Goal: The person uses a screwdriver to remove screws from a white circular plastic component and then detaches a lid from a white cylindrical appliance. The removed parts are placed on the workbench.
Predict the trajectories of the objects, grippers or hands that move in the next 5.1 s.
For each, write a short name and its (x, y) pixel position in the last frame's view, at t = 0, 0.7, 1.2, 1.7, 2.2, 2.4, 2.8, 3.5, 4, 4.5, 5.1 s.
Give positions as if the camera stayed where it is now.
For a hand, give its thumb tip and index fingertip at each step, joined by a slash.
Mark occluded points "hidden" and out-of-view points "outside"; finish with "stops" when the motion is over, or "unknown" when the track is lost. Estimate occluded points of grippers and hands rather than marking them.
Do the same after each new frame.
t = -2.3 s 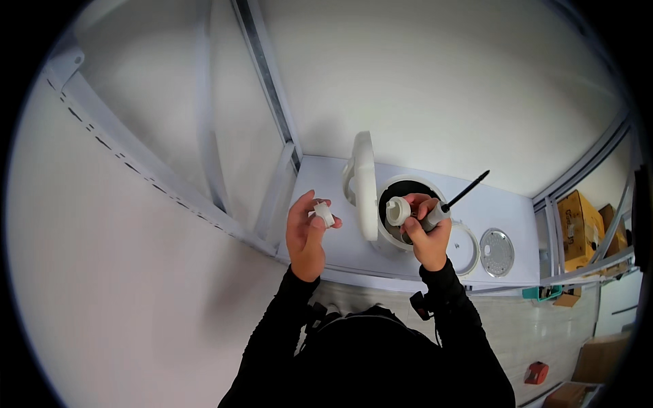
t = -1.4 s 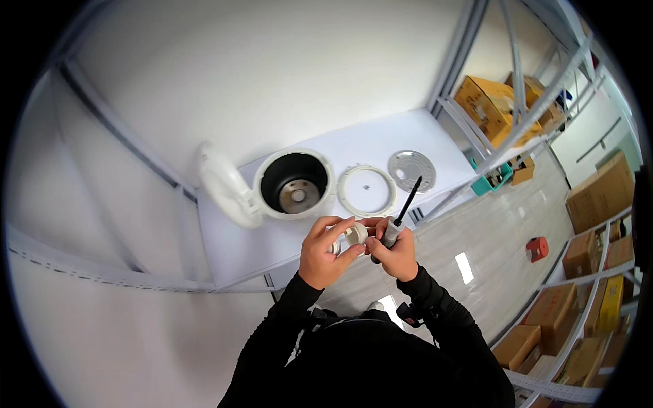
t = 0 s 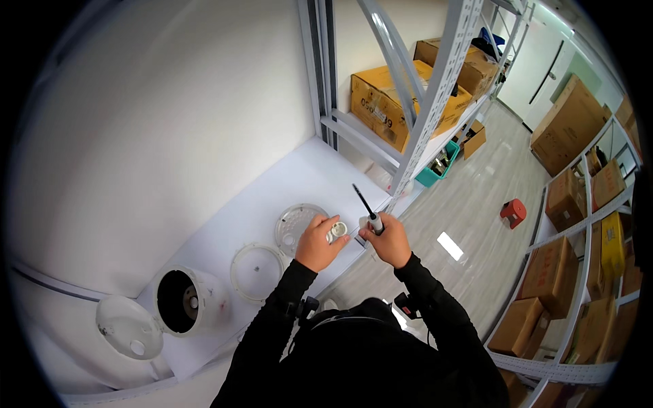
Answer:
gray-handled screwdriver: (372, 217) (355, 199) (342, 197) (330, 198) (328, 183) (307, 209) (223, 305) (171, 334) (153, 313) (148, 345) (159, 357)
round white plastic valve cup: (338, 231) (347, 216) (348, 212) (346, 214) stops
left hand: (346, 239)/(338, 219) (355, 220)/(346, 211) (356, 216)/(345, 207) (349, 221)/(336, 208) (349, 214)/(334, 205) (320, 234)/(310, 230) (235, 328)/(230, 326) (184, 363)/(183, 361) (147, 343)/(140, 337) (140, 329)/(125, 318) (136, 323)/(125, 310)
right hand: (361, 233)/(372, 228) (359, 207)/(362, 201) (347, 204)/(348, 199) (337, 205)/(335, 202) (329, 196)/(324, 191) (309, 222)/(303, 216) (229, 318)/(222, 308) (177, 346)/(168, 338) (160, 328)/(150, 318) (153, 359)/(136, 337) (171, 353)/(136, 341)

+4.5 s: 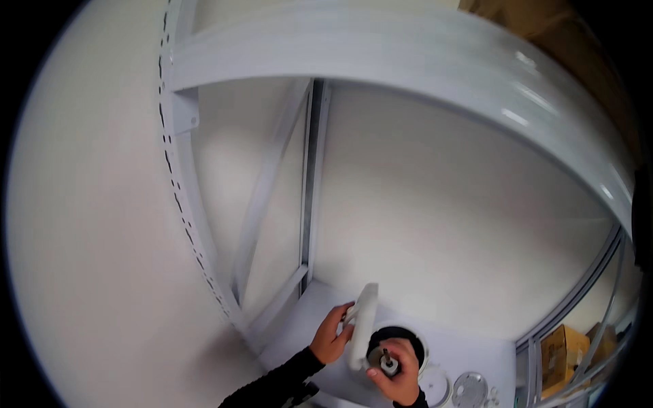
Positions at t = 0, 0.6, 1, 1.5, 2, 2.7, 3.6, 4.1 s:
gray-handled screwdriver: (389, 363) (360, 370) (396, 367) (410, 363) (409, 362) (412, 360) (414, 359) (419, 364)
curved white lid handle: (350, 312) (365, 314) (390, 320) (397, 324) (394, 323) (396, 324) (386, 316) (339, 317)
left hand: (350, 326)/(351, 304) (367, 326)/(371, 307) (383, 330)/(384, 316) (383, 335)/(379, 324) (379, 333)/(374, 322) (382, 334)/(376, 321) (371, 324)/(369, 313) (324, 327)/(323, 320)
right hand: (367, 370)/(383, 346) (364, 376)/(374, 345) (381, 370)/(423, 345) (392, 368)/(433, 345) (393, 366)/(433, 342) (396, 367)/(432, 340) (398, 364)/(434, 339) (405, 366)/(436, 353)

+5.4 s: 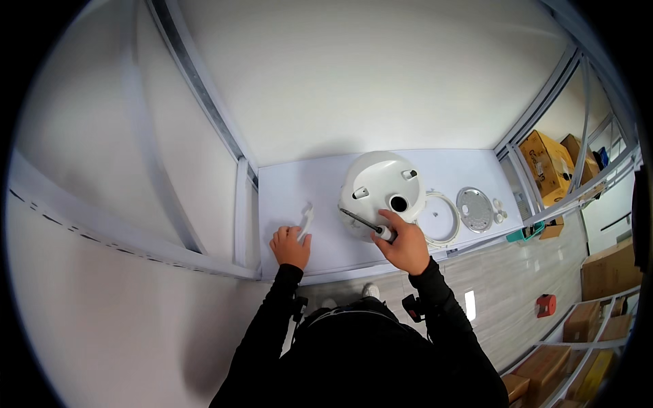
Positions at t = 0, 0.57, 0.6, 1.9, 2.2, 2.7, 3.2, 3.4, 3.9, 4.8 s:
gray-handled screwdriver: (379, 231) (390, 228) (392, 228) (436, 231) (441, 229) (423, 268) (417, 269) (418, 268) (418, 268) (424, 265)
left hand: (308, 236)/(299, 230) (357, 203)/(345, 177) (360, 204)/(349, 177) (396, 239)/(396, 212) (399, 236)/(397, 210) (414, 259)/(405, 243) (417, 268)/(398, 238) (419, 267)/(399, 237) (420, 265)/(399, 235) (416, 255)/(412, 257)
right hand: (374, 238)/(380, 213) (390, 238)/(387, 212) (393, 238)/(388, 213) (426, 253)/(440, 218) (432, 252)/(448, 221) (425, 294)/(430, 264) (423, 292)/(424, 265) (422, 292)/(424, 265) (424, 290)/(422, 264) (432, 287)/(435, 264)

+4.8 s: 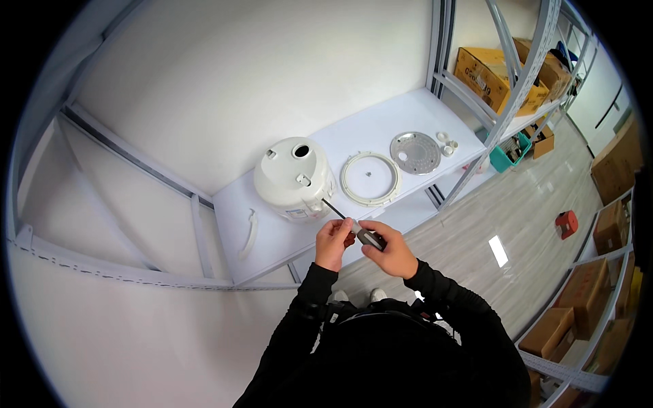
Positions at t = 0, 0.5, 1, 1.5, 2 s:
right hand: (364, 246)/(360, 222) (374, 242)/(369, 227) (371, 243)/(366, 234) stops

